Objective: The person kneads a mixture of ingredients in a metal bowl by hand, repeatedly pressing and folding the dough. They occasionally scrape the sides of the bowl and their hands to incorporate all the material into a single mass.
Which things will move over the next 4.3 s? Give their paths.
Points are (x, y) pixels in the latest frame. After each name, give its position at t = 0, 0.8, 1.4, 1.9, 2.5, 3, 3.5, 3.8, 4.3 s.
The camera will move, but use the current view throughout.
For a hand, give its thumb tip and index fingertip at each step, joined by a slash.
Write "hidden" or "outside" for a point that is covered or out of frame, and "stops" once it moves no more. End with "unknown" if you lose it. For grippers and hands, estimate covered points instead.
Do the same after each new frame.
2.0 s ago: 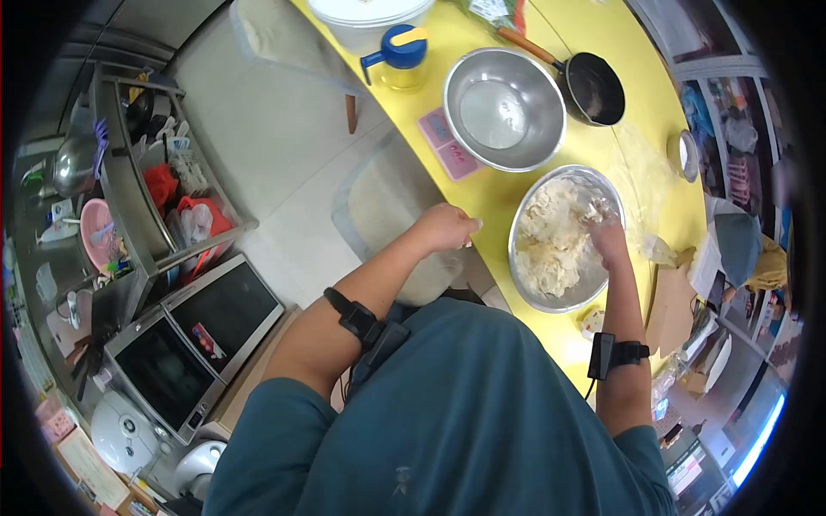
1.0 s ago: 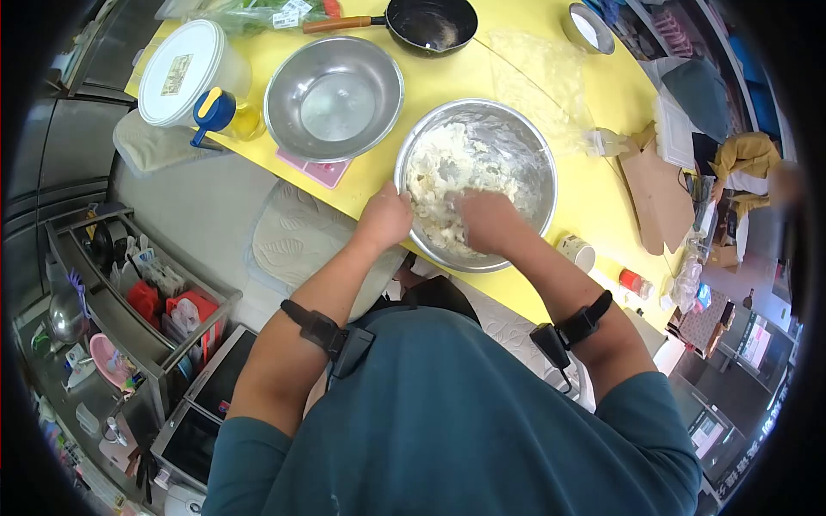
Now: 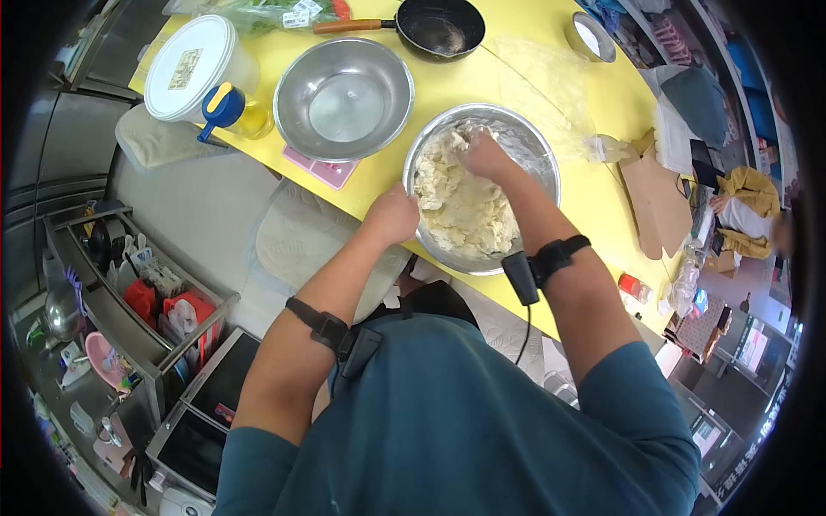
large metal mixing bowl: (481, 188) (489, 201) (493, 201) (493, 202) (491, 205) (492, 205) (501, 226) (501, 228) (489, 215)
pale dough: (465, 193) (470, 211) (474, 205) (469, 209) (460, 205) (470, 207) (481, 230) (472, 221) (467, 211)
left hand: (412, 198)/(399, 198) (423, 196)/(407, 196) (426, 197)/(411, 202) (423, 197)/(410, 202) (420, 196)/(406, 198) (420, 212)/(411, 205) (430, 206)/(421, 198) (432, 208)/(423, 200) (431, 172)/(416, 168)
right hand: (451, 149)/(467, 135) (470, 240)/(459, 228) (486, 203)/(487, 173) (487, 199)/(506, 189) (463, 221)/(467, 192) (467, 145)/(476, 146) (488, 242)/(480, 222) (470, 242)/(470, 242) (489, 168)/(496, 157)

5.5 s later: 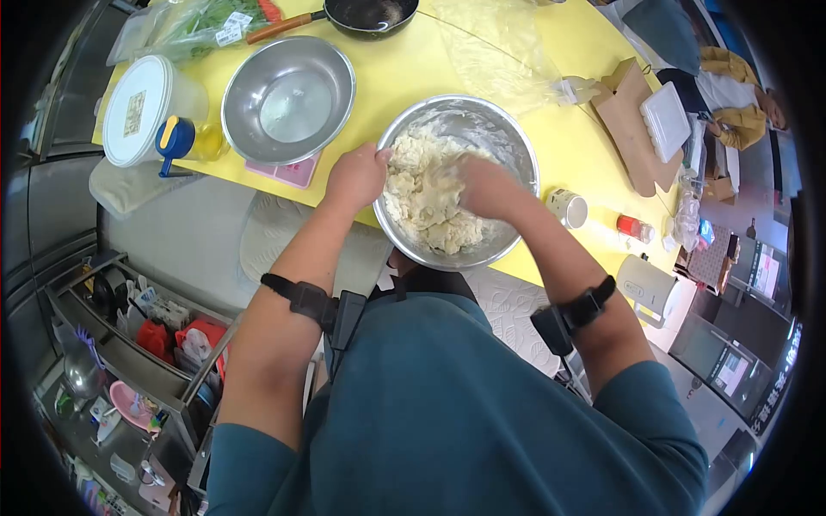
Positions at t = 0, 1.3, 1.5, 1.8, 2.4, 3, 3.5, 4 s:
left hand: (386, 150)/(373, 160) (386, 151)/(374, 160) (391, 149)/(377, 158) (392, 150)/(377, 158) (381, 165)/(367, 175) stops
right hand: (447, 198)/(439, 173) (437, 195)/(429, 166) (469, 221)/(460, 169) (458, 220)/(442, 175) (464, 207)/(454, 176) (444, 191)/(430, 174) (423, 141)/(438, 148) (429, 173)/(427, 162)

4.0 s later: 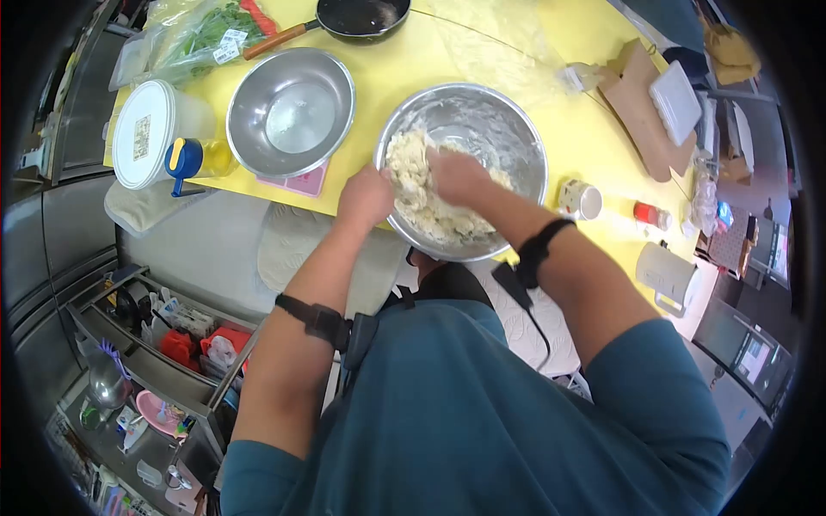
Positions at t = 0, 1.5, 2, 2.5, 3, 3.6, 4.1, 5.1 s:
large metal mixing bowl: (461, 172) (463, 184) (466, 188) (472, 197) (458, 194) (474, 183) (470, 181) (467, 174)
pale dough: (439, 190) (453, 196) (448, 217) (457, 214) (441, 217) (467, 194) (467, 200) (454, 192)
left hand: (386, 170)/(375, 180) (394, 171)/(379, 177) (394, 171)/(380, 179) (398, 176)/(385, 183) (387, 149)/(376, 161) (395, 158)/(386, 168) (391, 163)/(381, 171) (387, 154)/(378, 164)
right hand: (437, 173)/(435, 163) (433, 141)/(443, 128) (454, 237)/(450, 217) (450, 204)/(437, 179) (398, 202)/(405, 184) (466, 223)/(446, 207) (461, 166)/(473, 134) (450, 206)/(448, 178)

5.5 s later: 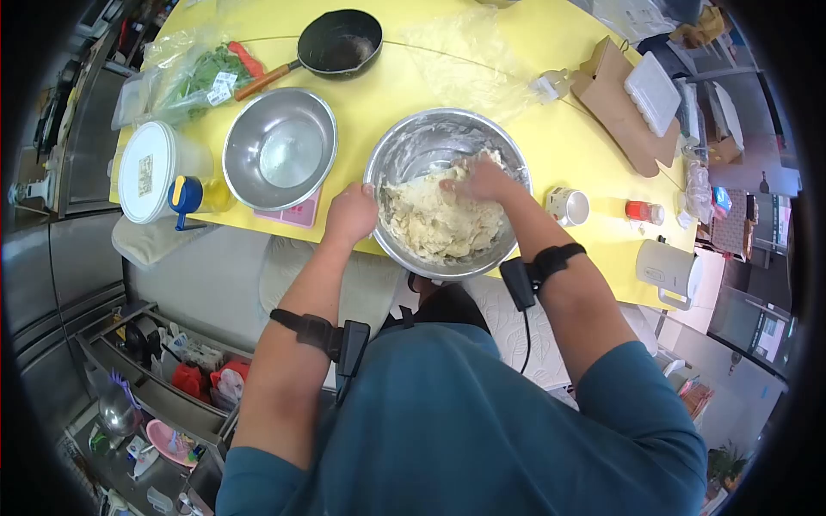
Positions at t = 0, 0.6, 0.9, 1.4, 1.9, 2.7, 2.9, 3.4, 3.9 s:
pale dough: (440, 212) (433, 211) (430, 208) (436, 215) (440, 215) (434, 229) (437, 236) (442, 222) (444, 223)
right hand: (445, 187)/(465, 162) (425, 223)/(421, 211) (420, 209)/(417, 187) (398, 194)/(402, 177) (449, 230)/(442, 213) (422, 226)/(424, 208) (456, 265)/(454, 250) (442, 215)/(422, 202) (440, 199)/(458, 172)

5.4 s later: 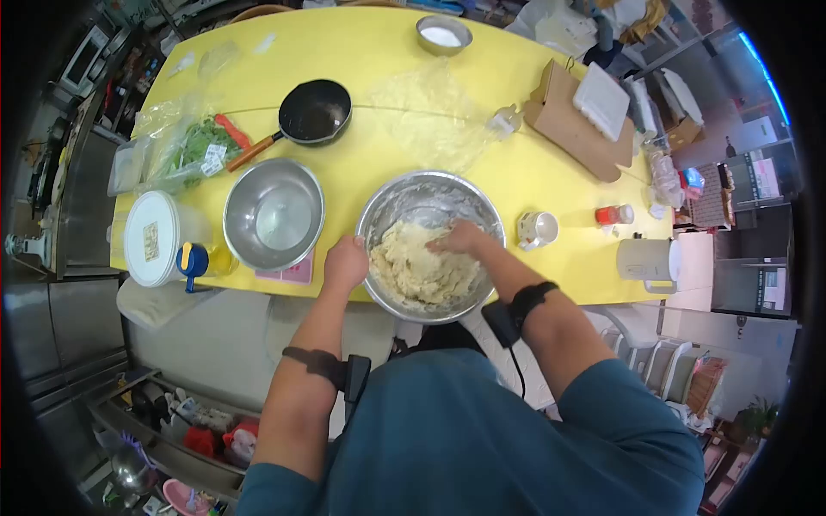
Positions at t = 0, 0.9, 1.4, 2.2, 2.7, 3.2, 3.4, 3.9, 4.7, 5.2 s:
large metal mixing bowl: (430, 245) (422, 232) (423, 230) (423, 232) (416, 230) stops
pale dough: (422, 262) (411, 248) (400, 253) (414, 258) (416, 251) (428, 242) (428, 239) (414, 243) (412, 259) (412, 248)
right hand: (427, 247)/(450, 227) (419, 261)/(403, 246) (367, 233)/(382, 222) (387, 236)/(387, 233) (386, 272)/(376, 270) (452, 263)/(430, 261) (444, 258)/(423, 249) (422, 239)/(406, 231) (419, 280)/(415, 263) (412, 240)/(402, 221)

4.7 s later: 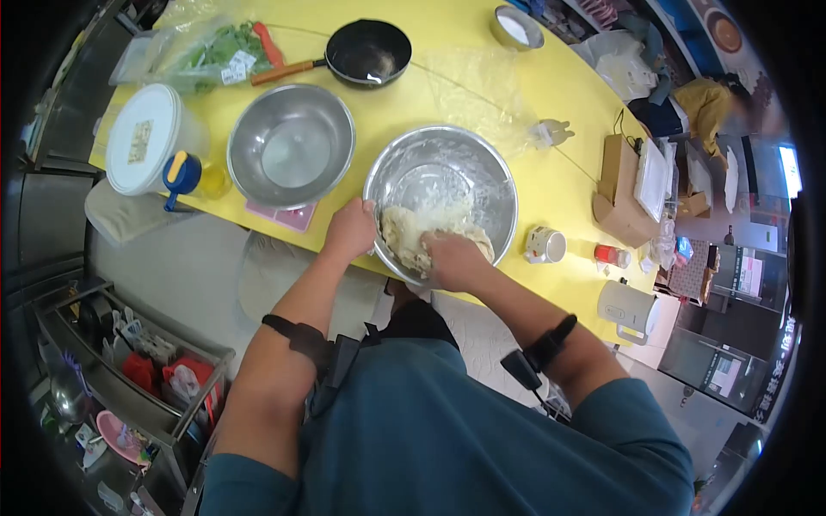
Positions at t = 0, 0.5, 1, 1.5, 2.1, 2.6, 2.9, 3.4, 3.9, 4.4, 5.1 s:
pale dough: (430, 239) (429, 226) (431, 232) (428, 221) (430, 225) (422, 225) (420, 221) (416, 226) (430, 241) (428, 228) (443, 233)
right hand: (431, 263)/(431, 244) (433, 219)/(426, 195) (462, 204)/(471, 210) (424, 234)/(422, 208) (441, 190)/(452, 184) (432, 264)/(427, 238) (431, 229)/(422, 206) (392, 203)/(390, 182) (435, 266)/(422, 259) (429, 218)/(420, 188) (453, 224)/(437, 209)

